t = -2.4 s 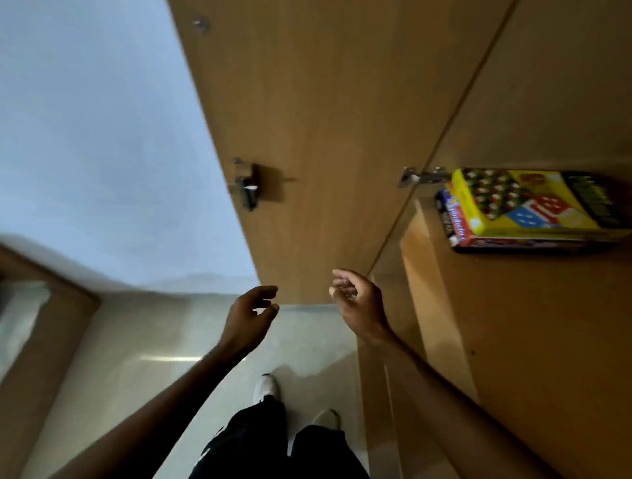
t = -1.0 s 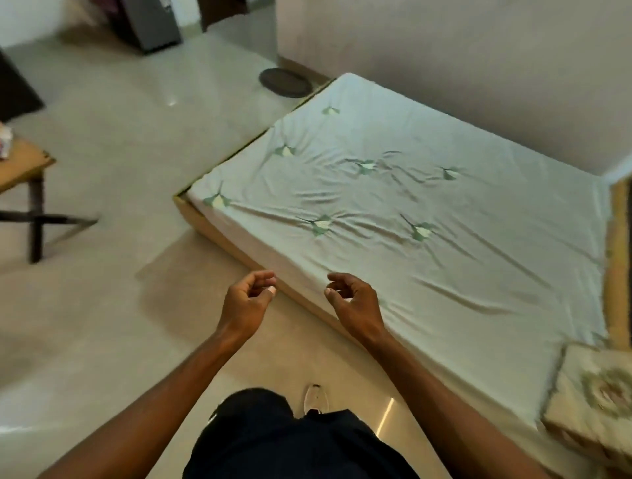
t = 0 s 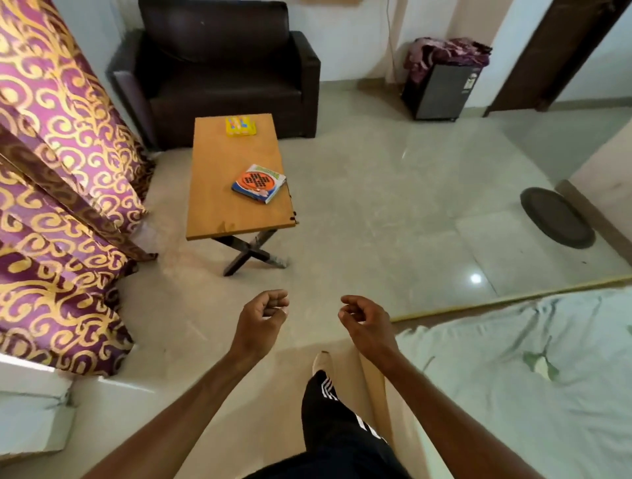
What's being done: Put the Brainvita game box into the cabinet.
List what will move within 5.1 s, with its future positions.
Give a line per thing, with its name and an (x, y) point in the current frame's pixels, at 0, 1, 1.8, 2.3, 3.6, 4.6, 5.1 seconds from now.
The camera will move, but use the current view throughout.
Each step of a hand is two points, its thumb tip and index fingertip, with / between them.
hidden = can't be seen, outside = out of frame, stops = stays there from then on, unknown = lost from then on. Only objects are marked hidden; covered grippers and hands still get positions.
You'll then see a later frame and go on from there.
Brainvita game box: (259, 183) (259, 183) (255, 172) (254, 157) outside hidden hidden
left hand: (283, 311)/(287, 296) (239, 165)/(242, 165) (240, 170)/(236, 167) (248, 166)/(225, 159) outside unknown
right hand: (342, 312)/(341, 299) (266, 165)/(265, 164) (265, 169)/(269, 163) (273, 149)/(262, 140) outside unknown

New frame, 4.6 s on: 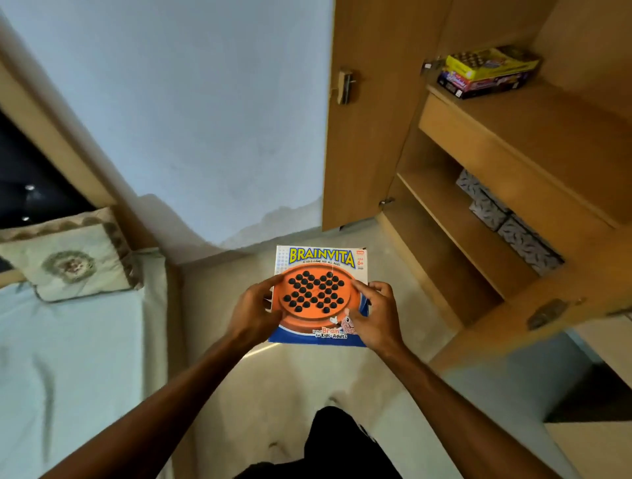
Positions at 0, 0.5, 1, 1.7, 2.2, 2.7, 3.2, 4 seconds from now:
Brainvita game box: (319, 295) (383, 168) (462, 99) (516, 38) (517, 24) (520, 19) (514, 24) hidden
left hand: (285, 306)/(284, 275) (353, 185)/(353, 164) (433, 115)/(444, 99) (491, 59)/(496, 47) (476, 48)/(487, 42) (479, 51)/(480, 46) (417, 89)/(418, 82) (237, 202)/(228, 196)
right hand: (346, 308)/(358, 282) (397, 191)/(410, 176) (475, 131)/(488, 117) (516, 69)/(523, 60) (501, 63)/(501, 56) (506, 61)/(506, 52) (447, 88)/(445, 83) (255, 176)/(246, 173)

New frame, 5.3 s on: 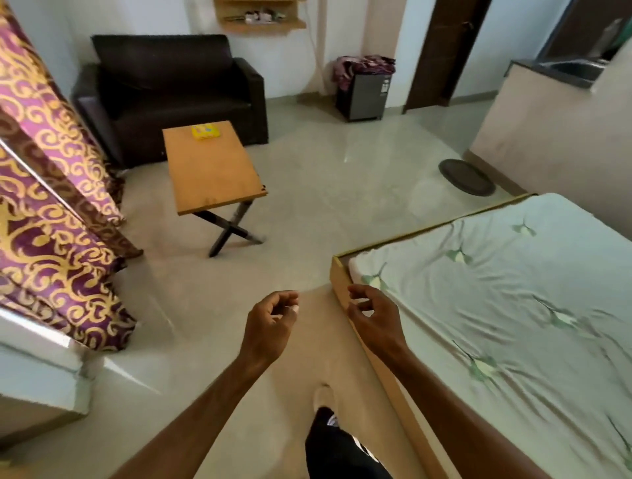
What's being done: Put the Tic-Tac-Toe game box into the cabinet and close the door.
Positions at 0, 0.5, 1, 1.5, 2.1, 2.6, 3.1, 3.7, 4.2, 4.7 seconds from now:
yellow Tic-Tac-Toe game box: (205, 130) (205, 130) (205, 130) (205, 130) (205, 130) (209, 132) (215, 130) (214, 117) (238, 140) (233, 196)
left hand: (295, 308)/(299, 297) (242, 177)/(243, 172) (218, 125)/(219, 119) (202, 106)/(200, 103) (203, 130)/(194, 129) (207, 129)/(199, 130) (215, 126)/(210, 126) (223, 112)/(209, 117) (255, 131)/(244, 139) (251, 183)/(249, 198)
right hand: (347, 305)/(349, 288) (278, 170)/(278, 163) (243, 118)/(243, 115) (221, 99)/(221, 98) (213, 130)/(211, 128) (220, 130)/(215, 125) (222, 126)/(214, 123) (222, 108)/(206, 103) (245, 130)/(225, 127) (231, 184)/(213, 192)

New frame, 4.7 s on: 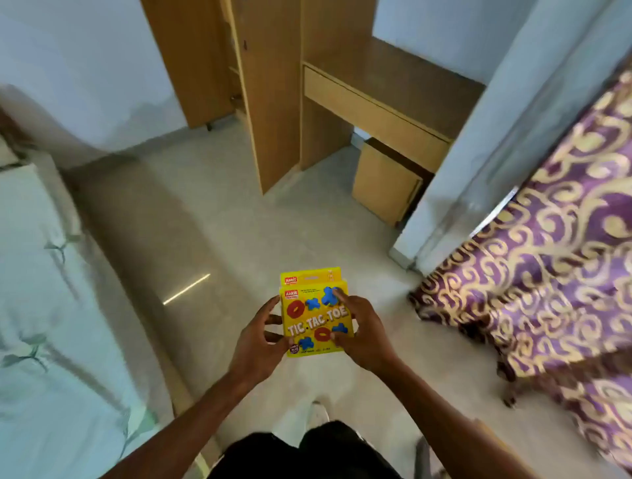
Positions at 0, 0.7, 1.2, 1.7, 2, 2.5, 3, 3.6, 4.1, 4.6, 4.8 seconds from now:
yellow Tic-Tac-Toe game box: (316, 313) (189, 149) (159, 85) (150, 41) (168, 15) outside outside outside outside stops
left hand: (296, 339)/(279, 297) (170, 160)/(155, 137) (144, 86)/(131, 69) (135, 38)/(126, 23) (149, 10)/outside outside outside outside outside outside outside
right hand: (334, 337)/(337, 292) (196, 152)/(195, 124) (168, 86)/(164, 64) (156, 40)/(155, 22) (168, 12)/outside outside outside outside outside outside outside

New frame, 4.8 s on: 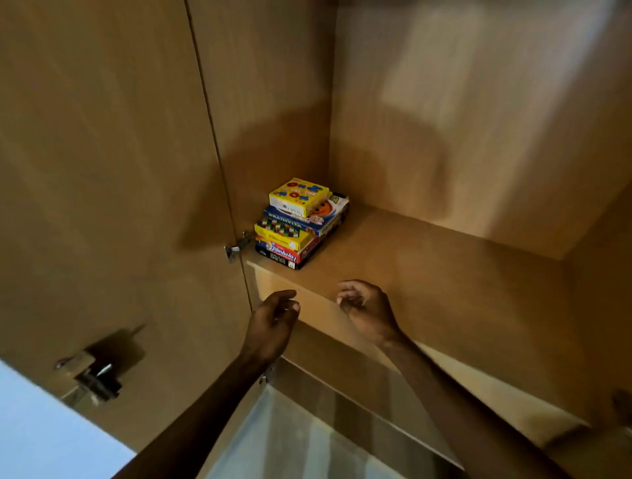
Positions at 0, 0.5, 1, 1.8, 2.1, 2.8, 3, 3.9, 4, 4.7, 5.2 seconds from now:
wooden cabinet door with latch and poster: (114, 212) (114, 212) (114, 212) (114, 212) (114, 212) (114, 212) (114, 212) (114, 212) (114, 212) (114, 212) (168, 193)
left hand: (296, 304)/(297, 292) outside outside unknown
right hand: (339, 302)/(337, 289) outside unknown

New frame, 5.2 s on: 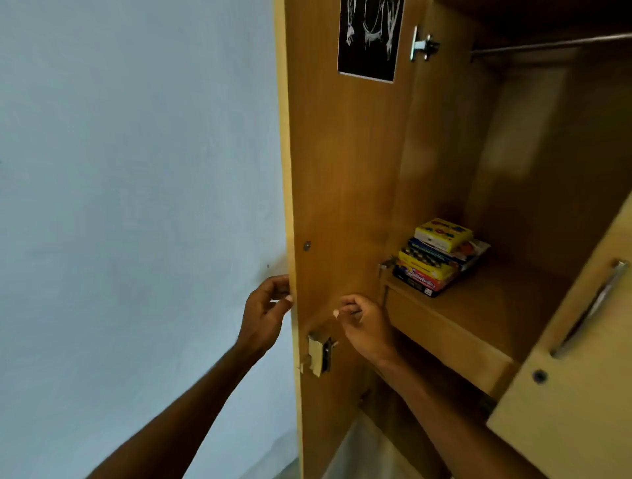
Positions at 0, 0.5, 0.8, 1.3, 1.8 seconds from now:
wooden cabinet door with latch and poster: (341, 217) (417, 248) (446, 240) (466, 221) (460, 220)
left hand: (289, 291)/(294, 280) (410, 316)/(413, 305) (475, 324)/(475, 317) (547, 306)/(543, 300) (555, 295)/(555, 291)
right hand: (337, 310)/(339, 301) (419, 347)/(440, 333) (488, 347)/(520, 332) (563, 317)/outside (576, 308)/outside

